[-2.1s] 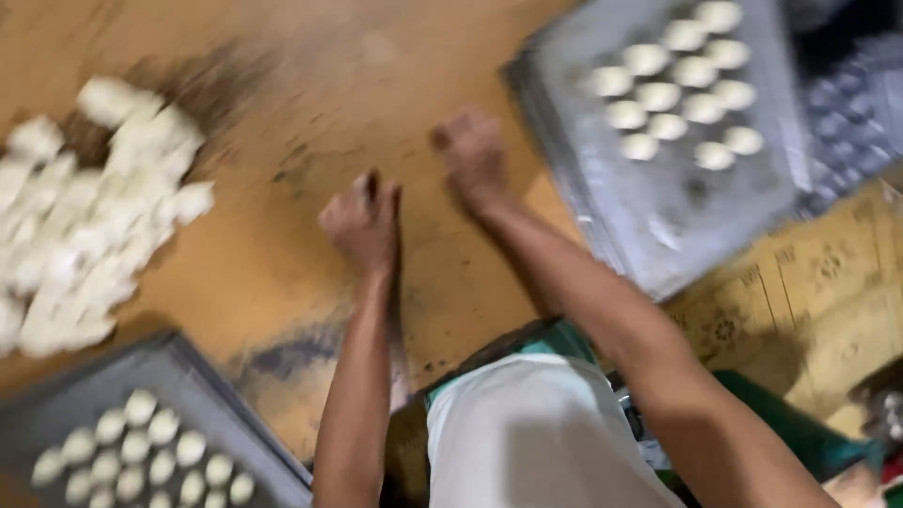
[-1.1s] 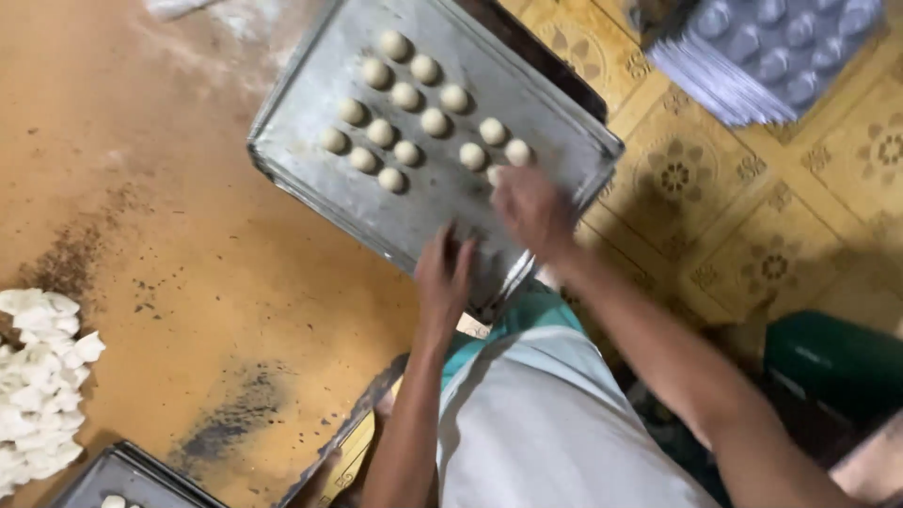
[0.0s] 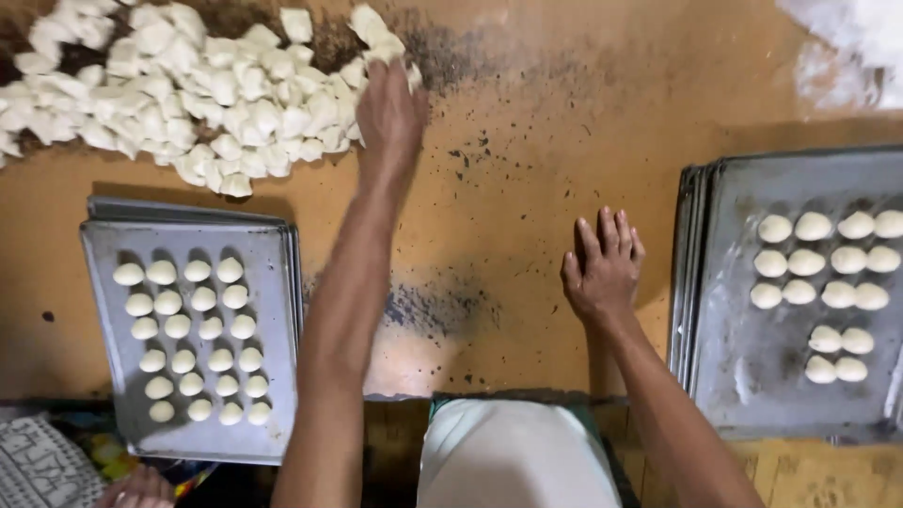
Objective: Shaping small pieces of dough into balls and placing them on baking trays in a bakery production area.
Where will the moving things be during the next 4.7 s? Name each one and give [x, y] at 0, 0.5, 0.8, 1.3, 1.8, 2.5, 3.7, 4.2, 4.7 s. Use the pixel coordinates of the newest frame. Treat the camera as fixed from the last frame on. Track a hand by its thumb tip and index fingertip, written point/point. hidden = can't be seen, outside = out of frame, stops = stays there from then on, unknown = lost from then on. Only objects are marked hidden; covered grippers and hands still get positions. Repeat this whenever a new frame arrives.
dough ball: hidden hidden hidden [462, 314] [480, 293] [508, 262] [831, 409] stops
dough ball: hidden hidden hidden hidden hidden [593, 245] [859, 406] stops
left hand: [418, 92]/[396, 58] [468, 385]/[466, 363] [495, 358]/[464, 329] [503, 330]/[482, 302] [517, 248]/[504, 223] [559, 279]/[559, 271] [536, 280]/[527, 269] [389, 48]/[371, 35] [551, 339]/[549, 309]
right hand: [569, 253]/[582, 217] [605, 400]/[603, 383] [596, 364]/[601, 346] [604, 355]/[604, 354] [623, 242]/[622, 245] [610, 271]/[609, 262] [606, 283]/[619, 256] [580, 255]/[593, 222] [563, 325]/[557, 310]

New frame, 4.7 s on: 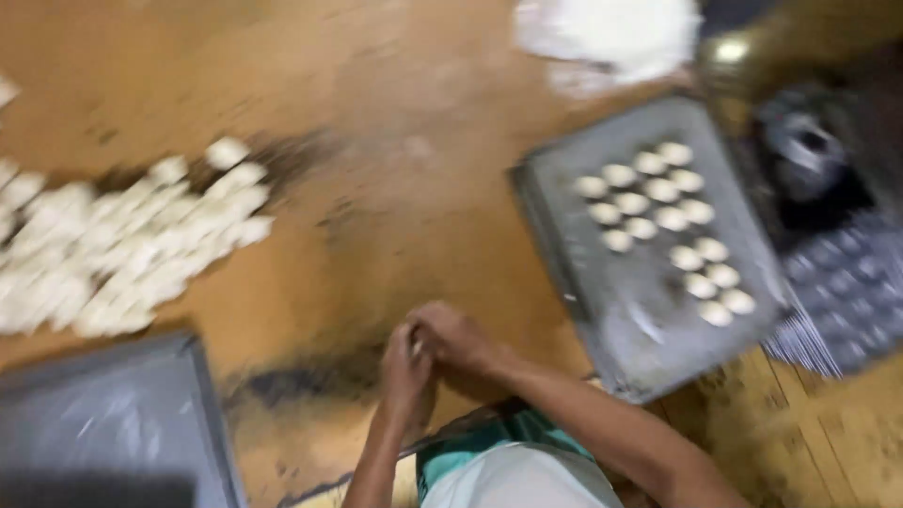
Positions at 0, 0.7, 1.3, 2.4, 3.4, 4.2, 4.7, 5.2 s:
dough ball: [415, 346] hidden hidden [394, 236] [636, 283] stops
dough ball: hidden hidden hidden hidden hidden hidden [416, 359] [390, 339]
left hand: [422, 339]/[414, 314] [393, 357]/[378, 340] [400, 307]/[381, 297] [416, 225]/[402, 219] [564, 335]/[554, 321] [176, 240]/[162, 240] [420, 357]/[422, 347] [422, 346]/[396, 333]
right hand: [429, 323]/[421, 313] [528, 334]/[517, 329] [485, 291]/[482, 288] [449, 228]/[446, 222] [589, 313]/[584, 304] [416, 270]/[414, 249] [434, 337]/[427, 321] [520, 326]/[517, 311]

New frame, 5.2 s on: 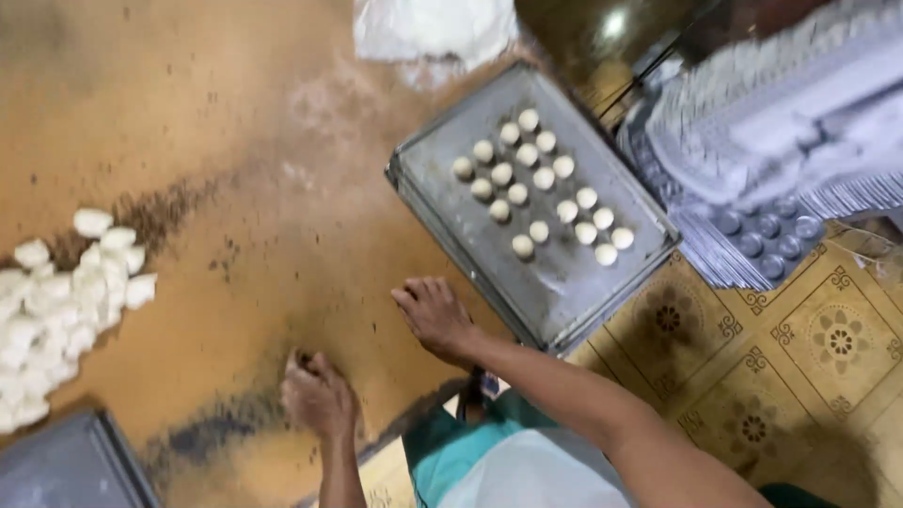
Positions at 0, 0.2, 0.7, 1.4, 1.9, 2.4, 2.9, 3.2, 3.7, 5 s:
dough ball: [301, 367] hidden hidden hidden hidden [422, 293] [505, 279] [552, 272] stops
dough ball: hidden hidden hidden hidden hidden [487, 276] [568, 256] stops
left hand: [318, 364]/[295, 359] [320, 384]/[303, 373] [286, 321]/[266, 316] [279, 268]/[263, 259] [288, 236]/[274, 230] [431, 277]/[418, 270] [516, 293]/[505, 285] [320, 345]/[320, 347] [48, 311]/[47, 316] [321, 376]/[304, 364]
right hand: [406, 318]/[400, 304] [432, 327]/[416, 319] [372, 277]/[376, 276] [331, 229]/[330, 228] [327, 231]/[313, 217] [500, 259]/[486, 240] [537, 258]/[531, 242] [357, 294]/[346, 270] [297, 285]/[294, 258] [443, 326]/[433, 321]

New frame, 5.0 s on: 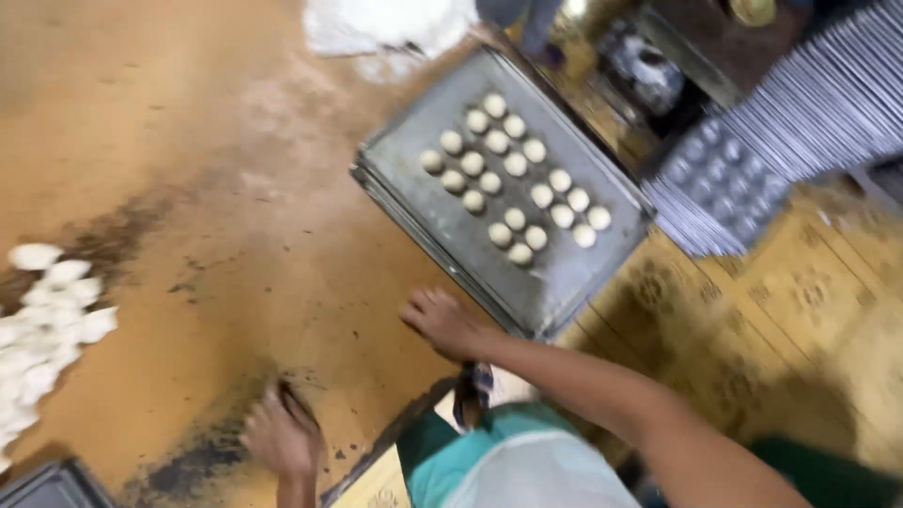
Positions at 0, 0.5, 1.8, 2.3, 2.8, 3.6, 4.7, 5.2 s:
metal baking tray: [505, 190] [505, 190] [505, 190] [505, 190] [503, 186] [395, 239] outside outside
dough ball: hidden [235, 332] [270, 294] [549, 248] [561, 261] [561, 261] hidden hidden
dough ball: hidden hidden hidden [577, 228] [446, 308] [446, 308] hidden hidden
left hand: [289, 383]/[270, 373] [258, 316]/[230, 315] [283, 283]/[272, 273] [576, 248]/[561, 238] [540, 291]/[524, 296] [238, 345]/[242, 337] [233, 298]/[202, 286] [22, 289]/outside
right hand: [411, 315]/[400, 311] [358, 261]/[347, 256] [341, 246]/[331, 245] [572, 234]/[568, 227] [646, 197]/[654, 170] [492, 317]/[489, 267] [280, 123]/[260, 101] [267, 279]/[245, 263]

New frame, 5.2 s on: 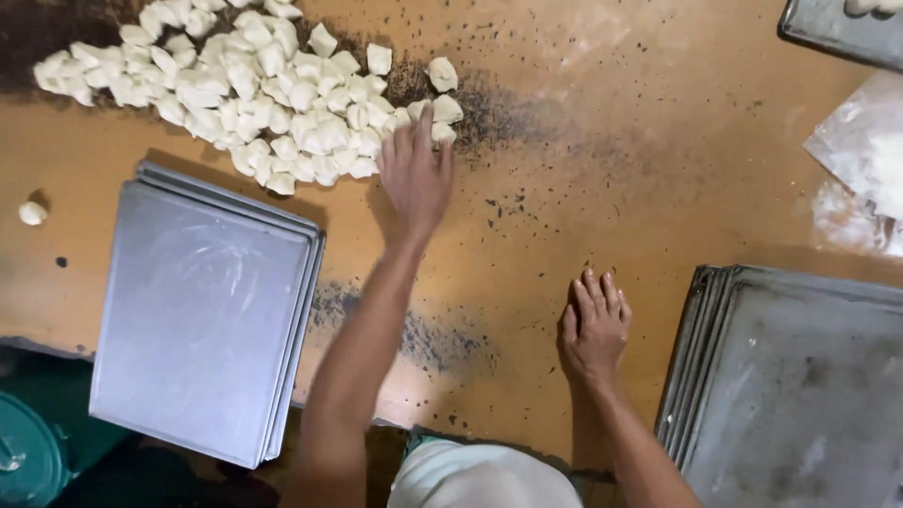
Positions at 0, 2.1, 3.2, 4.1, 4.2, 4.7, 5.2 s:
dough ball: hidden hidden hidden [884, 360] [878, 359] [867, 358] [857, 358]
left hand: [450, 144]/[432, 117] [493, 356]/[484, 335] [546, 270]/[537, 251] outside outside [501, 221]/[471, 204] [444, 203]/[412, 179]
right hand: [570, 305]/[574, 281] [614, 404]/[611, 395] [625, 277]/[624, 277] outside outside [604, 335]/[620, 310] [583, 337]/[598, 313]

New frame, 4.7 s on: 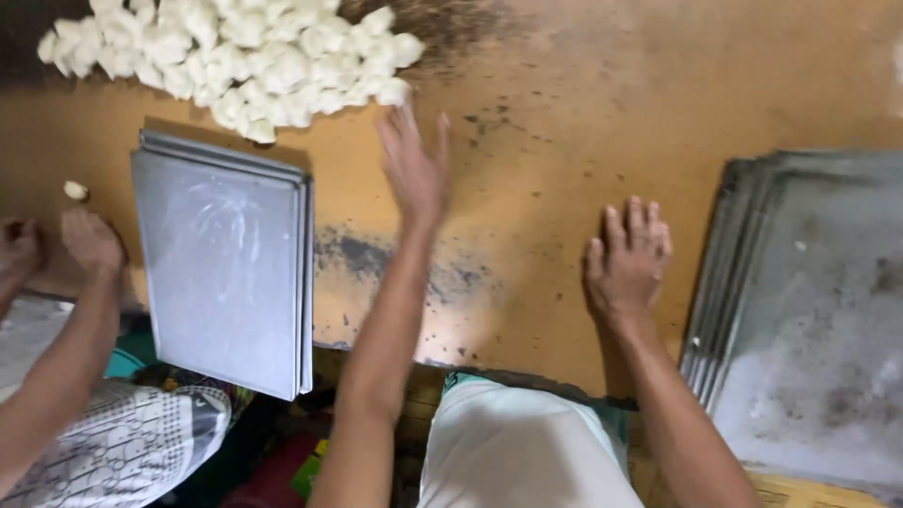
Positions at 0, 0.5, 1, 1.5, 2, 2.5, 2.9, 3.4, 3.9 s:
dough ball: hidden [344, 93] [442, 383] [441, 401] [472, 338] [507, 265] [533, 219] [548, 234] [562, 249]
left hand: [453, 121]/[421, 107] [400, 113]/[362, 91] [457, 365]/[446, 332] [448, 372]/[442, 354] [481, 317]/[474, 285] [507, 248]/[489, 234] [535, 222]/[507, 190] [541, 212]/[533, 181] [541, 237]/[550, 221]
right hand: [593, 242]/[607, 210] [566, 245]/[578, 215] [590, 369]/[591, 355] [616, 396]/[621, 389] [597, 373]/[595, 358] [633, 302]/[632, 297] [631, 249]/[629, 243] [619, 222]/[621, 220] [644, 253]/[640, 240]

